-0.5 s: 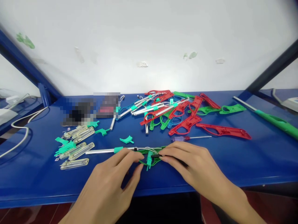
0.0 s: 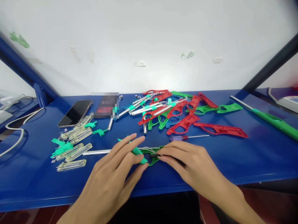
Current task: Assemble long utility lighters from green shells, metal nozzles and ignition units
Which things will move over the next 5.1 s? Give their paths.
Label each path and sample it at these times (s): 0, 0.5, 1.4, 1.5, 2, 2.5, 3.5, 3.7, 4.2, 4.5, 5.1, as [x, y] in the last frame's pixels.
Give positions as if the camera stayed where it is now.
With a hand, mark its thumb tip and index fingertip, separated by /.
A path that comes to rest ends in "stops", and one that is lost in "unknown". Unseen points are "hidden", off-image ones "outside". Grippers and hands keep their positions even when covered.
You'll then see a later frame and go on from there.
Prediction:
green lighter shell half: [153, 157] [153, 157] [153, 157] [153, 157] [157, 162] [158, 164] [159, 166] [159, 166] stops
metal nozzle with teal collar and wired igniter: [107, 151] [107, 151] [107, 151] [107, 151] [115, 150] [116, 148] [114, 152] [115, 153] stops
teal plastic trigger: [139, 154] [139, 152] [148, 156] [149, 156] [150, 156] [150, 156] [155, 156] [155, 156] [153, 157] [154, 159] [154, 159]
left hand: [142, 164]/[142, 162] [137, 162]/[142, 159] [147, 161]/[152, 153] [147, 161]/[153, 154] [145, 158]/[154, 152] [145, 157]/[152, 153] [148, 161]/[157, 161] [148, 162]/[156, 163] [147, 162]/[143, 173] [147, 164]/[147, 173] [145, 166]/[148, 174]
right hand: [163, 156]/[157, 156] [163, 156]/[157, 155] [163, 156]/[158, 156] [163, 156]/[158, 156] [163, 157]/[159, 157] [163, 157]/[160, 157] [164, 158]/[162, 158] [165, 156]/[164, 157] [163, 157]/[166, 159] [163, 157]/[167, 161] [164, 159]/[166, 163]

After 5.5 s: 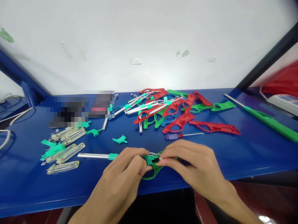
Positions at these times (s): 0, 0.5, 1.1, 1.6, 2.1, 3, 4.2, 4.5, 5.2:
green lighter shell half: [156, 167] [156, 168] [155, 165] [155, 166] [155, 166] [156, 162] [157, 160] stops
metal nozzle with teal collar and wired igniter: [109, 156] [108, 158] [110, 155] [111, 154] [113, 153] [112, 153] [110, 155] [109, 156] [107, 163]
teal plastic trigger: [149, 160] [149, 160] [148, 160] [149, 160] [149, 161] [151, 163] [150, 166] [149, 165] [153, 169]
left hand: [139, 165]/[142, 174] [140, 166]/[139, 177] [132, 169]/[145, 171] [134, 168]/[146, 170] [134, 169]/[145, 169] [139, 178]/[151, 169] [136, 176]/[148, 173] [136, 175]/[148, 175] [138, 178]/[153, 181]
right hand: [160, 160]/[161, 163] [160, 160]/[161, 162] [161, 165]/[163, 167] [161, 165]/[162, 166] [162, 165]/[163, 166] [161, 168]/[163, 168] [163, 168]/[161, 171] [163, 167]/[160, 170] [162, 165]/[163, 168]

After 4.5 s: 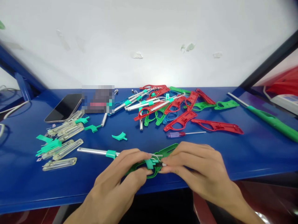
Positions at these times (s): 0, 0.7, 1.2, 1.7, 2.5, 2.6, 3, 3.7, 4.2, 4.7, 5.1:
metal nozzle with teal collar and wired igniter: [108, 153] [106, 161] [105, 164] [104, 161] [101, 157] stops
teal plastic trigger: [150, 164] [154, 168] [157, 169] [153, 163] [151, 160] stops
left hand: [136, 174]/[148, 174] [139, 177]/[153, 180] [144, 189]/[159, 184] [136, 183]/[157, 175] [137, 163]/[145, 160] [138, 164]/[143, 161] [134, 164]/[145, 157] [132, 158]/[145, 153] [140, 157]/[144, 157] [140, 157]/[145, 156] [143, 157]/[145, 156]
right hand: [164, 166]/[162, 169] [164, 164]/[165, 167] [166, 165]/[163, 171] [164, 162]/[161, 161] [167, 162]/[163, 161] [167, 162]/[163, 161] [168, 161]/[162, 160] [167, 161]/[160, 158] [166, 161]/[162, 159] [166, 161]/[162, 158] [168, 163]/[161, 159]

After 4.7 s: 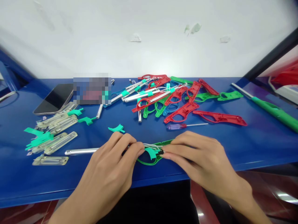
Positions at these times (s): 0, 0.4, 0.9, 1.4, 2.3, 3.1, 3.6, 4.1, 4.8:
metal nozzle with teal collar and wired igniter: [95, 151] [96, 151] [96, 151] [97, 151] [98, 150] [106, 149] [107, 144] [107, 144] [108, 139]
teal plastic trigger: [151, 152] [152, 153] [152, 153] [152, 153] [150, 153] [150, 150] [150, 149] [149, 150] [146, 148]
left hand: [138, 150]/[144, 149] [141, 150]/[144, 149] [140, 152]/[143, 151] [141, 152]/[143, 151] [139, 153]/[142, 151] [143, 168]/[154, 157] [139, 162]/[153, 157] [143, 171]/[154, 156] [141, 166]/[153, 157]
right hand: [166, 154]/[161, 151] [168, 155]/[160, 152] [175, 158]/[160, 151] [173, 158]/[161, 152] [172, 158]/[157, 151] [170, 155]/[159, 153] [165, 154]/[157, 155] [160, 152]/[164, 156] [163, 150]/[164, 159]

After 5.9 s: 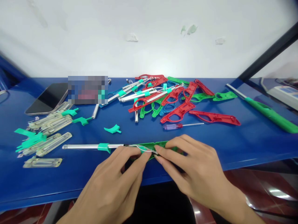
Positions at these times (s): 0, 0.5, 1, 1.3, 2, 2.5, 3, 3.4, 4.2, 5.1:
green lighter shell half: [153, 149] [151, 150] [151, 151] [152, 151] [153, 155] [152, 154] [152, 154] [152, 154] [151, 156] [155, 152]
teal plastic trigger: [143, 149] [143, 148] [144, 149] [145, 149] [142, 149] [141, 152] [142, 152] [142, 153] [145, 155] [145, 158]
left hand: [136, 166]/[151, 154] [140, 163]/[150, 152] [137, 163]/[149, 154] [136, 165]/[149, 152] [139, 167]/[149, 151] [136, 169]/[149, 159] [139, 172]/[150, 161] [138, 174]/[151, 163] [137, 168]/[142, 157] [142, 158]/[154, 161]
right hand: [161, 156]/[155, 152] [159, 155]/[154, 154] [161, 156]/[157, 156] [160, 157]/[157, 155] [159, 155]/[158, 157] [160, 160]/[157, 159] [159, 166]/[156, 160] [158, 166]/[158, 161] [157, 166]/[155, 156] [160, 163]/[157, 158]

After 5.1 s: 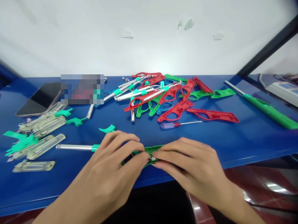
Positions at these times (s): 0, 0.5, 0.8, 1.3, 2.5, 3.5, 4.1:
metal nozzle with teal collar and wired igniter: [93, 148] [82, 148] [83, 148] [82, 153] [98, 152] [92, 148] [79, 149]
left hand: [138, 159]/[151, 161] [124, 153]/[150, 163] [128, 155]/[152, 165] [123, 151]/[150, 162] [114, 160]/[131, 157] [131, 154]/[152, 154] [129, 154]/[146, 150]
right hand: [156, 163]/[153, 159] [163, 162]/[153, 151] [162, 160]/[153, 150] [163, 157]/[150, 151] [164, 158]/[153, 149] [167, 159]/[154, 159] [162, 163]/[155, 159]

